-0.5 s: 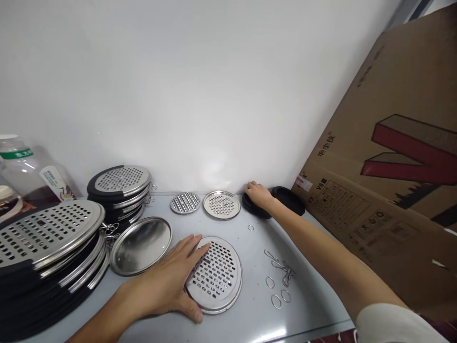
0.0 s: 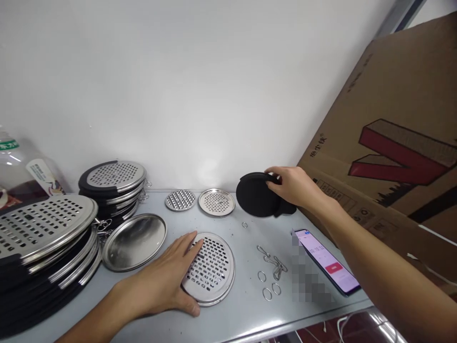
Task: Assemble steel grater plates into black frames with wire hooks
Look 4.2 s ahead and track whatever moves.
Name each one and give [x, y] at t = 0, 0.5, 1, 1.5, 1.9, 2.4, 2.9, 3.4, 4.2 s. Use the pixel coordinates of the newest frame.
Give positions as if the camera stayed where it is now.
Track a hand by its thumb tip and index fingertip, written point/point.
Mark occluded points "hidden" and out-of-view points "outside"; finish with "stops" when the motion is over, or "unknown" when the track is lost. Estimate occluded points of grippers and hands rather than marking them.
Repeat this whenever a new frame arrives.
perforated steel grater plate: [206, 267] [207, 259] [205, 253] [204, 251] [204, 251] [210, 251] [211, 232] hidden hidden
round black frame: [258, 194] [255, 241] [230, 255] [223, 255] [224, 254] [226, 254] [219, 241] [204, 257] [205, 270]
wire hook: [264, 252] hidden hidden hidden hidden hidden hidden hidden [259, 235]
left hand: [191, 316]/[200, 240] [193, 303]/[200, 234] [196, 291]/[201, 233] [199, 291]/[203, 235] [191, 280]/[199, 234] [207, 280]/[206, 230] [193, 244]/[195, 219] [196, 231]/[196, 219] [197, 241]/[197, 232]
right hand: [269, 181]/[265, 173] [268, 222]/[263, 213] [238, 264]/[232, 228] [236, 281]/[222, 227] [237, 279]/[224, 226] [235, 289]/[220, 227] [233, 249]/[224, 225] [237, 255]/[236, 261] [265, 250]/[252, 239]

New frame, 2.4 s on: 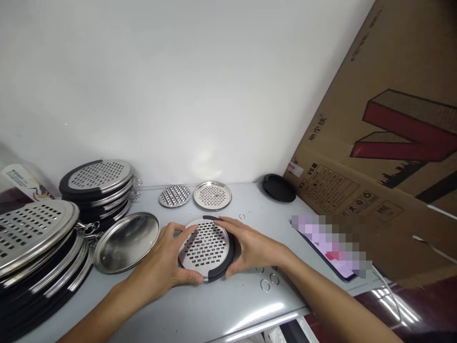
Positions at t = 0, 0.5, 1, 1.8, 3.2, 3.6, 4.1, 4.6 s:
perforated steel grater plate: [204, 248] [204, 228] hidden hidden hidden hidden hidden hidden
round black frame: [221, 250] [213, 237] [197, 255] [200, 267] [200, 272] stops
wire hook: hidden hidden hidden [255, 228] [258, 209] [243, 208] [195, 231] [195, 235]
small metal ring: [260, 269] [260, 269] [260, 269] [260, 269] [261, 266] [217, 231] [191, 225] [196, 234]
left hand: [202, 277]/[200, 226] [185, 242]/[187, 216] [187, 228]/[188, 216] [190, 238]/[192, 228] [263, 274]/[268, 272] [223, 232]/[219, 232] [191, 232]/[192, 222] [194, 235]/[198, 234]
right hand: [230, 284]/[214, 222] [226, 245]/[218, 220] [230, 251]/[231, 256] [263, 242]/[249, 231] [252, 200]/[249, 201] [241, 208]/[238, 208] [205, 230]/[205, 229] [201, 234]/[201, 232]

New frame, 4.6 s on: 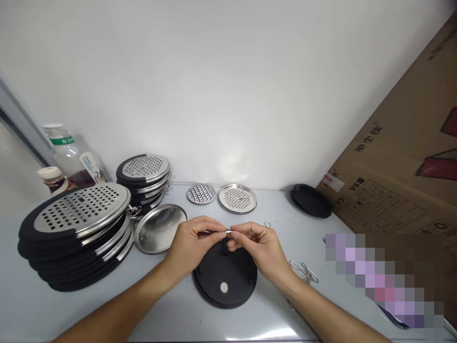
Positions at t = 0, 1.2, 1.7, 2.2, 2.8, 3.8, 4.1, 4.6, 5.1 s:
wire hook: [230, 232] [232, 238] [235, 246] [232, 241] [230, 253] [232, 241] [231, 234] [232, 235] [228, 227]
small metal ring: [226, 232] [227, 237] [230, 246] [227, 241] [226, 253] [228, 242] [228, 233] [230, 234] [226, 226]
left hand: [225, 232]/[228, 232] [229, 242]/[233, 235] [229, 248]/[238, 246] [227, 243]/[233, 241] [230, 259]/[247, 249] [226, 247]/[235, 227] [227, 235]/[231, 234] [226, 235]/[232, 236] [221, 226]/[228, 226]
right hand: [232, 233]/[230, 231] [235, 243]/[231, 237] [238, 249]/[234, 258] [233, 244]/[230, 249] [231, 257]/[231, 267] [237, 241]/[231, 246] [232, 239]/[228, 239] [235, 242]/[231, 238] [236, 231]/[227, 229]

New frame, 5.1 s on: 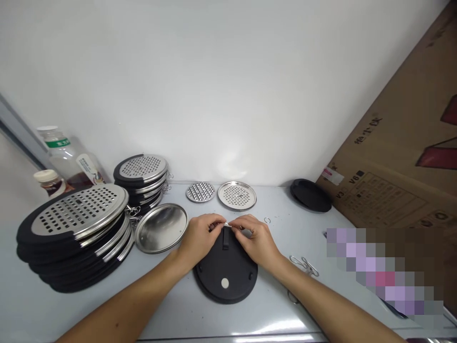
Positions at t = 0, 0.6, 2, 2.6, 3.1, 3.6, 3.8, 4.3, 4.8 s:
perforated steel grater plate: hidden hidden hidden hidden hidden hidden hidden [222, 224] [99, 178]
round black frame: [226, 265] [226, 265] [226, 265] [227, 265] [237, 240] [240, 222] [236, 233] [209, 241] [68, 189]
wire hook: [228, 225] [227, 225] [230, 227] [234, 227] [261, 214] [269, 202] [265, 202] hidden hidden
small metal ring: [226, 224] [225, 225] [227, 226] [229, 227] [257, 212] [264, 199] [261, 202] hidden hidden
left hand: [220, 224]/[227, 223] [219, 227]/[226, 226] [222, 231]/[237, 229] [225, 239]/[230, 226] [225, 235]/[222, 215] [212, 207]/[238, 238] [223, 227]/[241, 253] [207, 212]/[204, 193] [69, 170]/[70, 152]
right hand: [235, 228]/[226, 227] [236, 230]/[226, 230] [237, 231]/[231, 234] [238, 223]/[238, 230] [258, 204]/[260, 213] [270, 193]/[266, 201] [270, 196]/[265, 202] [254, 204]/[247, 209] [230, 290]/[220, 243]

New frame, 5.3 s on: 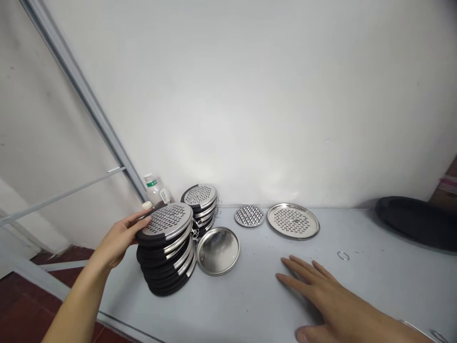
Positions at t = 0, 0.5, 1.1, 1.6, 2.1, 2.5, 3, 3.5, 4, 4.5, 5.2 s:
plain steel tray: [218, 251] [218, 251] [224, 239] [287, 279] [295, 298] [295, 298] [295, 298] [295, 298] [295, 298] [294, 292] [292, 282]
small perforated steel disc: [249, 215] [249, 215] [249, 215] [249, 215] [249, 215] [250, 214] [250, 214] [295, 271] [291, 284] [293, 286] [291, 277]
left hand: [154, 217]/[154, 210] [170, 222]/[166, 220] [234, 254]/[231, 257] [305, 322]/outside [255, 242]/[252, 228] [264, 227]/[243, 208] [264, 227]/[244, 199] [295, 322]/[284, 239] [271, 330]/[282, 265] [275, 324]/[283, 274] [282, 307]/[280, 264]
right hand: [301, 337]/[278, 273] outside/[279, 275] [314, 341]/[284, 272] [330, 261]/[309, 245] [312, 267]/[297, 257] [308, 269]/[296, 259] [307, 266]/[297, 254] [306, 254]/[299, 243] [309, 275]/[300, 257] [308, 275]/[295, 262] [304, 267]/[295, 254]

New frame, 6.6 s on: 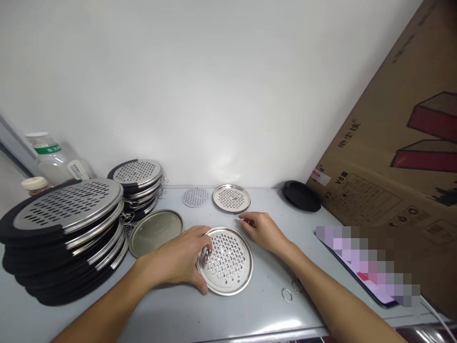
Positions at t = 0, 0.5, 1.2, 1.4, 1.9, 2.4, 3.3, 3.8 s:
plain steel tray: [225, 261] [223, 261] [235, 268] [235, 268] [235, 268] [235, 268] hidden hidden
perforated steel grater plate: [231, 198] [232, 197] [240, 198] [233, 230] [229, 251] [228, 255] [232, 259] [232, 259]
left hand: [208, 294]/[214, 253] [206, 296]/[214, 253] [210, 232]/[200, 193] [206, 222]/[204, 207] [213, 240]/[209, 234] [214, 245]/[210, 241] [230, 278]/[235, 238] [214, 302]/[231, 239]
right hand: [242, 221]/[238, 219] [246, 211]/[239, 213] [261, 201]/[260, 204] [254, 210]/[250, 214] [237, 236]/[237, 230] [239, 241]/[238, 238] [274, 198]/[272, 198] unknown

